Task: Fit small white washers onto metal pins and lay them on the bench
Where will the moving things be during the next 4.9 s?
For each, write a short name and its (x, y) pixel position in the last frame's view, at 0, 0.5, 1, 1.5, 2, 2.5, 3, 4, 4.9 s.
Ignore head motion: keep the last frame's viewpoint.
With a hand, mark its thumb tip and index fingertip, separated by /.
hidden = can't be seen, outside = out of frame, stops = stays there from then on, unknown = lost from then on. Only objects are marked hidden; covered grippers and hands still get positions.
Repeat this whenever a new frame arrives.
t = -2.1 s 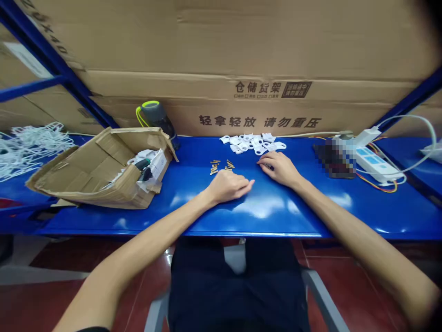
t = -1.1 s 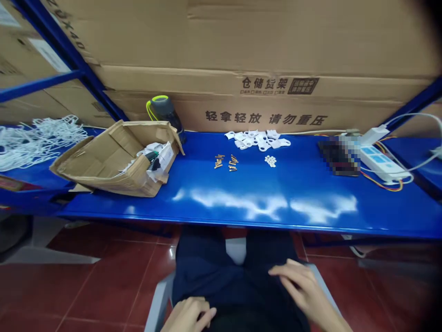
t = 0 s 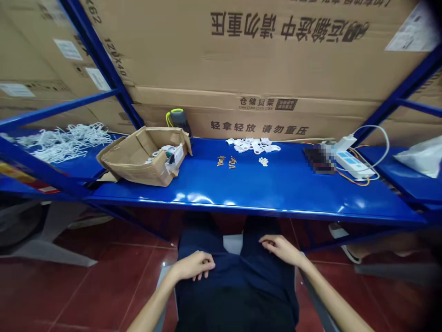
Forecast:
small metal pin: hidden hidden hidden hidden hidden (230, 174) (233, 169) stops
small white washer: hidden hidden hidden hidden hidden hidden (257, 170) (239, 164) (239, 165)
left hand: (220, 265)/(214, 273) (235, 193)/(233, 180) (234, 195)/(232, 181) (227, 180)/(230, 176) (227, 180)/(234, 173) (229, 178)/(233, 176) (231, 170)/(232, 171) (233, 166)/(235, 168) (232, 165)/(234, 166)
right hand: (263, 244)/(259, 245) (251, 193)/(253, 177) (251, 193)/(252, 180) (252, 192)/(253, 180) (267, 169)/(264, 161) (263, 169)/(260, 169) (259, 170)/(257, 172) (239, 163)/(239, 165) (239, 166)/(237, 164)

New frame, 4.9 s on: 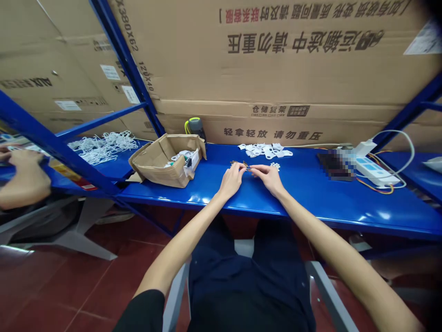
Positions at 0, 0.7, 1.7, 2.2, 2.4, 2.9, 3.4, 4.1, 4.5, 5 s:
small metal pin: (247, 170) (248, 170) (250, 174) (250, 173) (249, 173) (249, 176) (249, 181) (251, 184) stops
small white washer: (251, 169) (252, 170) (253, 172) (252, 173) (252, 173) (249, 176) (248, 181) stops
right hand: (251, 169)/(249, 167) (253, 174)/(249, 171) (254, 173)/(251, 171) (251, 174)/(250, 173) (251, 175)/(250, 174) (249, 176)/(249, 177) (251, 181)/(250, 182) (281, 170)/(276, 168) (280, 172)/(277, 171) (279, 173)/(277, 173)

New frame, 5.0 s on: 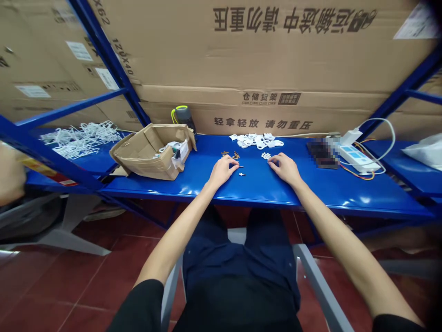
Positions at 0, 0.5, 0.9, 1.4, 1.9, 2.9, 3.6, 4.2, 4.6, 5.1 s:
small white washer: hidden (264, 164) (263, 163) (250, 165) (247, 164) stops
right hand: (270, 163)/(268, 163) (265, 167)/(263, 167) (264, 165)/(262, 166) (251, 166)/(249, 165) (249, 166)/(246, 165) (245, 166)/(245, 166) (245, 167)/(243, 169) (244, 168)/(244, 166) stops

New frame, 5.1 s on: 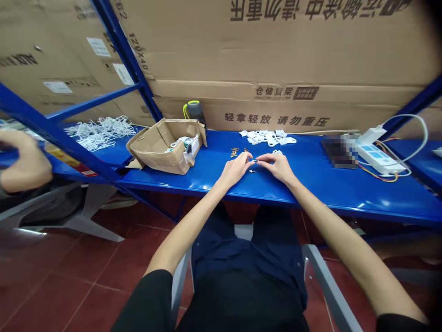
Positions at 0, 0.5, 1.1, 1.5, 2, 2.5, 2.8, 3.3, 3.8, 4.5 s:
small white washer: (256, 160) (256, 161) (255, 164) (254, 162) (253, 164) (253, 165) stops
small metal pin: hidden hidden hidden hidden hidden hidden hidden (244, 158) (246, 159) (254, 162)
left hand: (253, 162)/(253, 159) (252, 162)/(252, 163) (252, 163)/(252, 164) (252, 163)/(252, 164) (252, 164)/(251, 164) (251, 164)/(251, 164) (243, 160)/(246, 159) (241, 160)/(245, 158) (244, 159)/(245, 160) (253, 161)/(254, 160)

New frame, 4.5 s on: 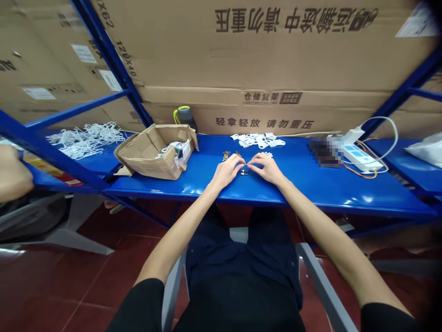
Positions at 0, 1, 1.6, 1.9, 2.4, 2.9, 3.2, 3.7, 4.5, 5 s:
small white washer: hidden (265, 157) (259, 161) (257, 162) (250, 162) (247, 165) stops
right hand: (248, 165)/(246, 167) (266, 158)/(264, 160) (261, 159)/(261, 162) (259, 160)/(258, 159) (251, 163)/(252, 165) (247, 164)/(248, 165) (246, 165)/(249, 165) (246, 165)/(249, 166) (245, 166)/(245, 168) (246, 163)/(246, 163)

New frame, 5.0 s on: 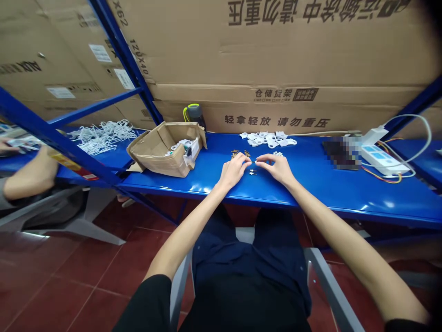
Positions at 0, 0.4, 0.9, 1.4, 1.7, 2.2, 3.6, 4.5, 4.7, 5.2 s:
small metal pin: hidden hidden hidden hidden (244, 158) (248, 162) (253, 161) stops
small white washer: hidden hidden hidden hidden hidden (274, 159) (258, 159) (255, 164) stops
left hand: (251, 162)/(251, 164) (252, 163)/(253, 164) (245, 161)/(247, 162) (243, 161)/(243, 155) (243, 161)/(245, 159) (247, 162)/(246, 161) (250, 161)/(251, 163) stops
right hand: (256, 162)/(255, 162) (255, 163)/(254, 165) (257, 165)/(256, 168) (258, 164)/(257, 166) (269, 159)/(266, 160) (276, 159)/(274, 157) (260, 161)/(257, 160) (256, 164)/(255, 166) (255, 165)/(253, 167) (258, 162)/(257, 163)

